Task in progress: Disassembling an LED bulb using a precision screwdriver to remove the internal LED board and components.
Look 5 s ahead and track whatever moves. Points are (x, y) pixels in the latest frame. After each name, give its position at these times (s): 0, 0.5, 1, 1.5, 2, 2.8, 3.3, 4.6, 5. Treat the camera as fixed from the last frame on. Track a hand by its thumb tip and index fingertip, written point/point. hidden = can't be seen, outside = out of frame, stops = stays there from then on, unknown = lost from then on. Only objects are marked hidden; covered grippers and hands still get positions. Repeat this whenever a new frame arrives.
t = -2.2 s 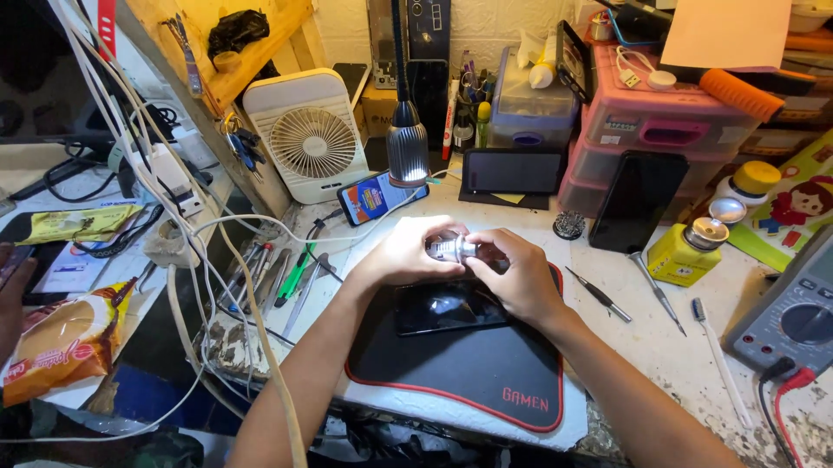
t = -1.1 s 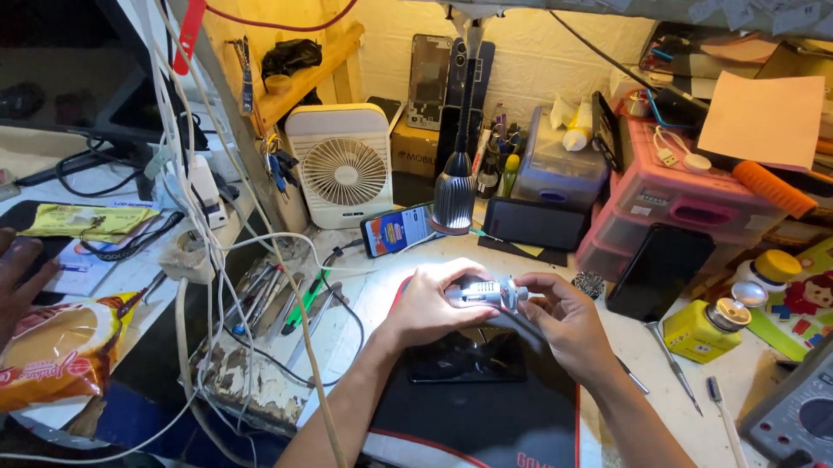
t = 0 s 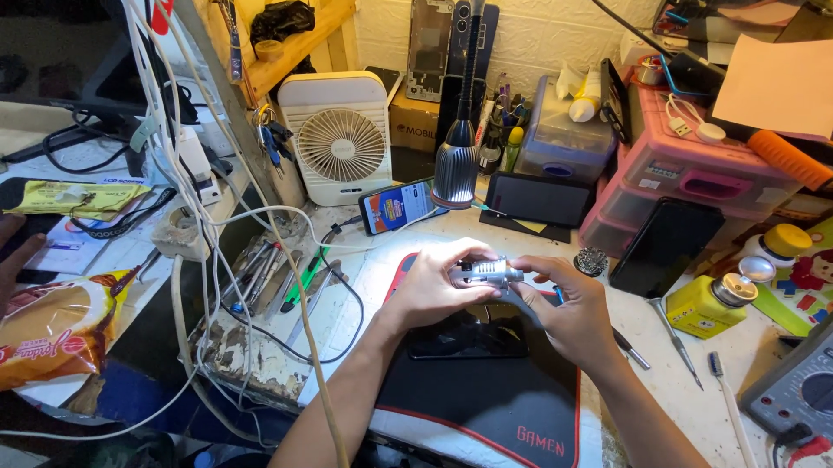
silver cylindrical LED bulb: (485, 272) (476, 292) (472, 309) (469, 313) (472, 312) (472, 310) (470, 309) (470, 302) (466, 301)
left hand: (497, 299)/(499, 259) (491, 329)/(504, 273) (466, 338)/(489, 302) (454, 334)/(486, 305) (458, 334)/(489, 304) (457, 333)/(488, 303) (458, 333)/(488, 304) (467, 335)/(487, 295) (465, 334)/(484, 296)
right hand: (515, 285)/(513, 264) (497, 307)/(494, 285) (484, 318)/(494, 305) (473, 325)/(485, 307) (475, 324)/(485, 304) (477, 322)/(485, 303) (478, 321)/(485, 305) (480, 315)/(487, 297) (475, 317)/(485, 295)

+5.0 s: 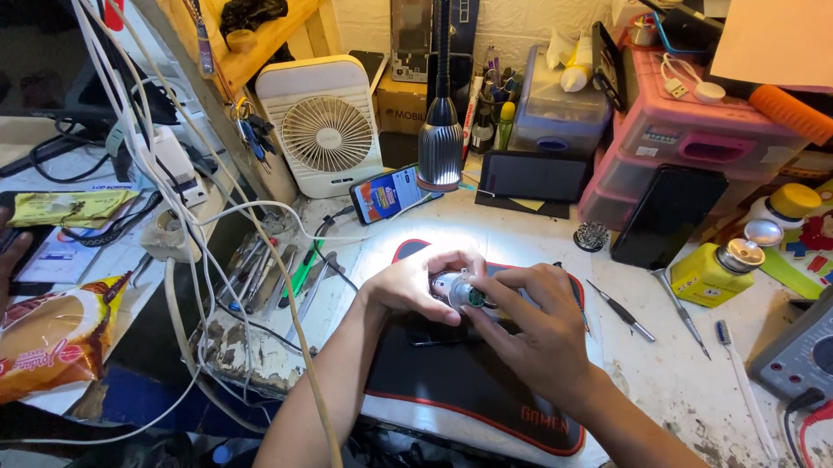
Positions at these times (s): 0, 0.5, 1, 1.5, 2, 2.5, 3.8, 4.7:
silver cylindrical LED bulb: (458, 289) (457, 285) (455, 291) (460, 278) (474, 293) (488, 271) (465, 251) (310, 268)
left hand: (458, 322)/(477, 282) (451, 315)/(473, 276) (459, 324)/(476, 279) (456, 302)/(460, 248) (448, 316)/(436, 223) (465, 302)/(454, 208) (435, 273)/(445, 229) (278, 297)/(313, 233)
right hand: (469, 304)/(476, 281) (472, 311)/(482, 278) (475, 314)/(475, 287) (503, 308)/(508, 285) (519, 328)/(532, 302) (542, 290)/(546, 270) (506, 277)/(521, 254) (371, 295)/(369, 271)

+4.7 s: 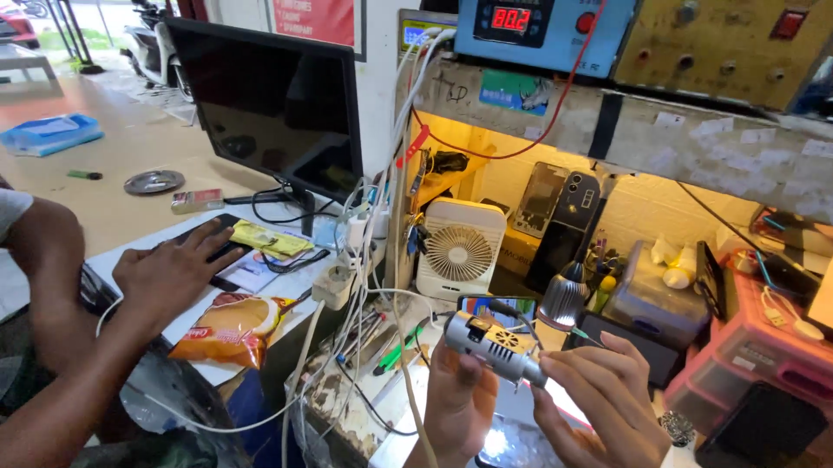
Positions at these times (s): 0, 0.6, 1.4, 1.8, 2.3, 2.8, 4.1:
silver cylindrical LED bulb: (493, 347) (501, 356) (550, 400) (535, 361) (530, 366) (531, 364) (539, 376)
left hand: (471, 358)/(489, 325) (475, 367)/(497, 333) (546, 420)/(553, 401) (536, 380)/(550, 349) (544, 385)/(553, 359) (537, 378)/(547, 354) (539, 390)/(551, 368)
right hand: (535, 382)/(543, 363) (544, 391)/(554, 370) (591, 395)/(595, 370) (560, 406)/(553, 398) (544, 412)/(540, 404) (555, 413)/(551, 408) (561, 419)/(560, 419)

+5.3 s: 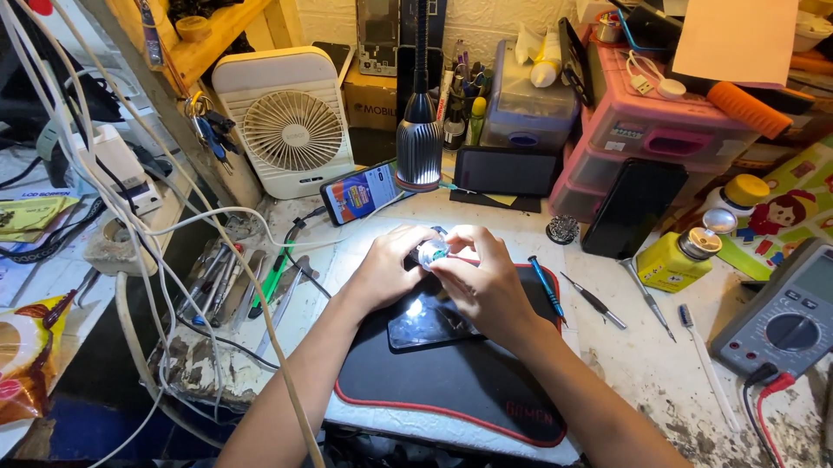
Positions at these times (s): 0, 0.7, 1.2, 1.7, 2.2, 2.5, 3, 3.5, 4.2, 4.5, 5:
silver cylindrical LED bulb: (429, 251) (414, 231) (407, 228) (398, 224) (417, 230) (412, 227) (413, 228) (416, 231) stops
metal tweezers: hidden hidden hidden hidden (239, 302) (245, 289) (527, 275) (503, 274) (497, 268) (508, 257) (501, 268)
left hand: (430, 266)/(440, 237) (432, 254)/(417, 227) (433, 246)/(426, 224) (410, 244)/(400, 211) (432, 245)/(416, 215) (427, 243)/(409, 217) (430, 247)/(413, 217) (430, 249)/(416, 219) (430, 250)/(416, 219) (439, 258)/(423, 227) (436, 256)/(421, 223)
right hand: (437, 269)/(437, 264) (464, 277)/(466, 279) (463, 273)/(463, 277) (364, 319)/(357, 314) (278, 307)/(283, 312) (282, 296)/(280, 306) (494, 275)/(502, 271) (480, 274)/(486, 274) (477, 269)/(483, 271) (492, 255)/(494, 257) (490, 272)/(484, 264)

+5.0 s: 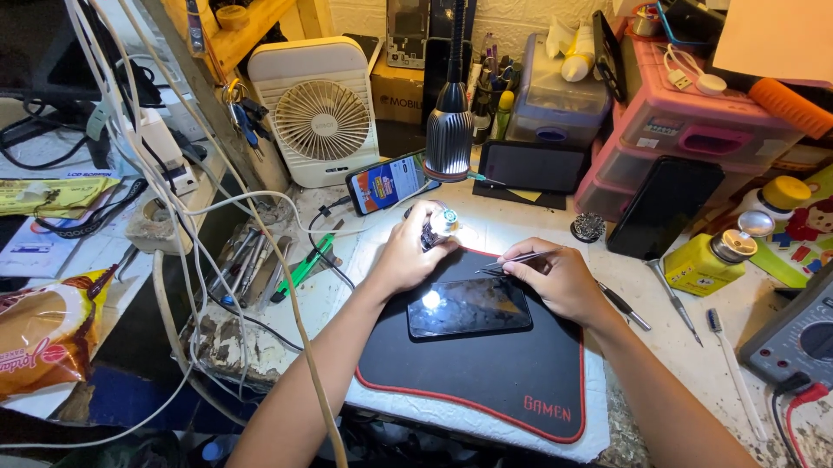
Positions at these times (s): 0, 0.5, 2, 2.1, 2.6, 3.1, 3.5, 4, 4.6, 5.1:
silver cylindrical LED bulb: (440, 225) (441, 226) (469, 249) (464, 248) (461, 241) (455, 236) (393, 265) (433, 295) (460, 307) (466, 306)
black smartphone: (469, 308) (469, 308) (469, 308) (469, 308) (469, 308) (469, 308) (473, 310) (475, 258) stops
metal tweezers: (519, 260) (519, 259) (545, 256) (544, 254) (546, 250) (552, 244) (482, 312) (506, 261) (536, 280) (535, 279)
left hand: (455, 246)/(441, 213) (456, 248)/(442, 215) (475, 263)/(474, 238) (481, 265)/(470, 245) (477, 262)/(466, 241) (472, 253)/(458, 231) (408, 286)/(396, 273) (458, 316)/(425, 306) (461, 318)/(456, 291) (464, 320)/(461, 289)
right hand: (508, 265)/(503, 256) (504, 262)/(499, 259) (526, 251)/(526, 254) (525, 249)/(526, 252) (531, 245)/(530, 248) (536, 235)/(534, 240) (466, 309)/(471, 322) (492, 251)/(497, 260) (520, 271)/(521, 280) (515, 268)/(519, 282)

